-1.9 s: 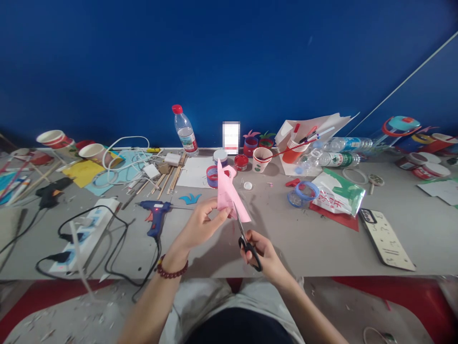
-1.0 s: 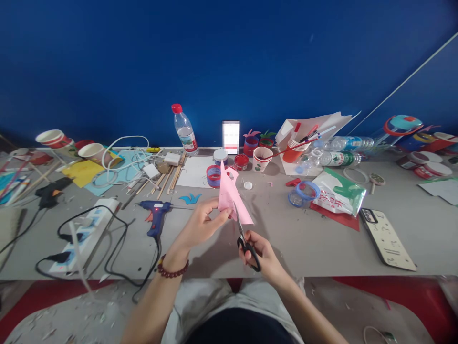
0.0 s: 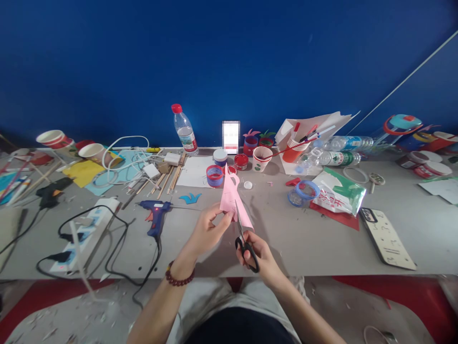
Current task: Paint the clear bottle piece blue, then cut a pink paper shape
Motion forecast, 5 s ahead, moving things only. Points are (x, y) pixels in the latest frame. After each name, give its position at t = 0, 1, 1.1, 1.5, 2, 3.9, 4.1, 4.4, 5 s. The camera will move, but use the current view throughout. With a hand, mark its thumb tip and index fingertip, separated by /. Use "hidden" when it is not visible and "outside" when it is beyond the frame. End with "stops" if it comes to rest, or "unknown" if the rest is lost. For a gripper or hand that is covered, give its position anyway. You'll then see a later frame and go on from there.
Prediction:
pink paper sheet: (231, 197) (235, 198) (236, 198) (237, 198) (245, 197) (256, 216) (255, 212) (240, 198) (234, 199)
left hand: (231, 211)/(232, 223) (231, 213)/(228, 225) (231, 213)/(228, 225) (231, 211)/(227, 225) (230, 209)/(225, 226) (231, 212)/(226, 229) (231, 211)/(226, 228) (231, 212)/(226, 228) (226, 209)/(222, 223)
right hand: (244, 252)/(243, 248) (243, 253)/(243, 248) (241, 253)/(243, 247) (240, 250)/(242, 247) (237, 251)/(242, 246) (232, 249)/(240, 249) (235, 249)/(241, 247) (236, 248)/(240, 244) (233, 252)/(240, 244)

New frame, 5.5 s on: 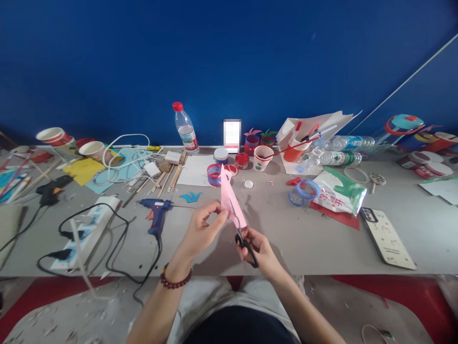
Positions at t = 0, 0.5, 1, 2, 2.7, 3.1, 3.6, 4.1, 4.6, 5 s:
pink paper sheet: (230, 198) (225, 199) stops
left hand: (227, 210)/(226, 222) (229, 214)/(230, 222) (231, 216)/(232, 224) (230, 215)/(231, 213) (230, 216)/(232, 217) (229, 218)/(231, 218) (228, 219)/(231, 220) (228, 217)/(229, 221) (228, 217)/(226, 221) (229, 217)/(229, 226)

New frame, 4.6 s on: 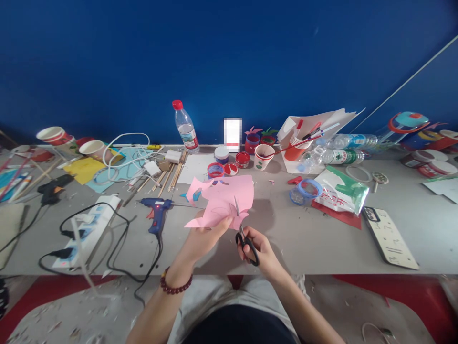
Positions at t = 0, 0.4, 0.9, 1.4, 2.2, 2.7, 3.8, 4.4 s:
left hand: (228, 217)/(226, 220) (229, 216)/(229, 225) (230, 216)/(230, 224) (227, 217)/(227, 223) (223, 213)/(224, 216) (222, 213)/(222, 219) (225, 216)/(222, 223) (222, 214)/(217, 220)

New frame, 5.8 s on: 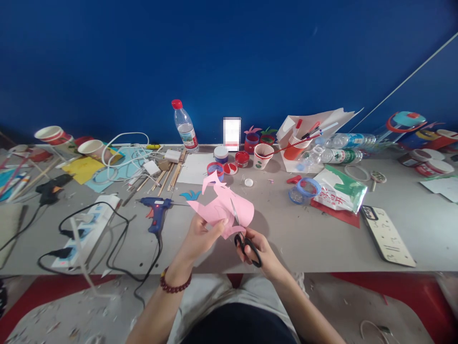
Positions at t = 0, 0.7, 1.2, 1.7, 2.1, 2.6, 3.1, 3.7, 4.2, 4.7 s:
pink paper sheet: (225, 208) (225, 209) (225, 207) (224, 207) (225, 206) (237, 208) (239, 203) stops
left hand: (229, 221)/(224, 226) (227, 223)/(224, 225) (226, 222)/(224, 223) (226, 222)/(223, 223) (225, 220)/(222, 224) (218, 208)/(220, 215) (226, 207)/(225, 213) (231, 211)/(228, 216) stops

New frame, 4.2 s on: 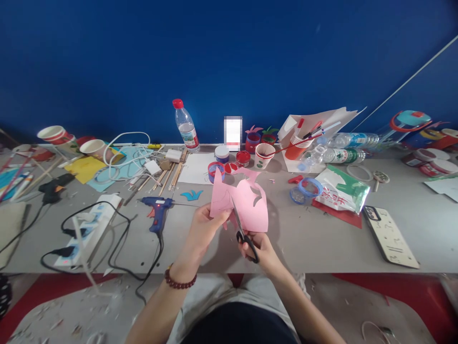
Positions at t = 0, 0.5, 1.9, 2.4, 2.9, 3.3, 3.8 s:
pink paper sheet: (240, 203) (238, 202) (230, 193) (224, 186) (230, 190) (232, 193) (233, 192)
black-handled scissors: (241, 233) (242, 233) (241, 252) (244, 230) (243, 229) (241, 227) (240, 226)
left hand: (232, 211)/(227, 217) (234, 210)/(230, 216) (217, 198)/(215, 203) (219, 198)/(220, 201) (222, 200)/(222, 202) (226, 204)/(226, 209) (229, 204)/(227, 208)
right hand: (241, 244)/(241, 243) (241, 244)/(242, 242) (249, 262)/(238, 268) (247, 237)/(246, 245) (244, 239)/(244, 244) (240, 236)/(241, 239) (240, 235)/(239, 237)

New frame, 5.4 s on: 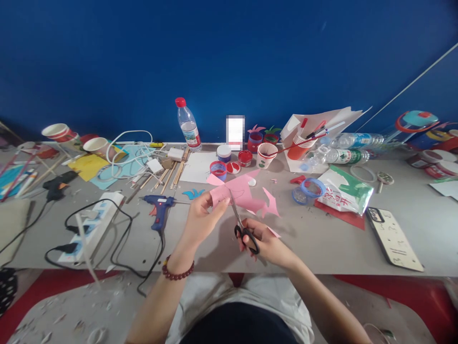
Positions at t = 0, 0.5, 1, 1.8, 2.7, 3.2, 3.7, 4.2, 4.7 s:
left hand: (229, 200)/(228, 199) (227, 201)/(229, 203) (229, 201)/(228, 207) (232, 201)/(230, 208) (233, 201)/(230, 209) (232, 201)/(232, 207) (230, 198)/(229, 210) stops

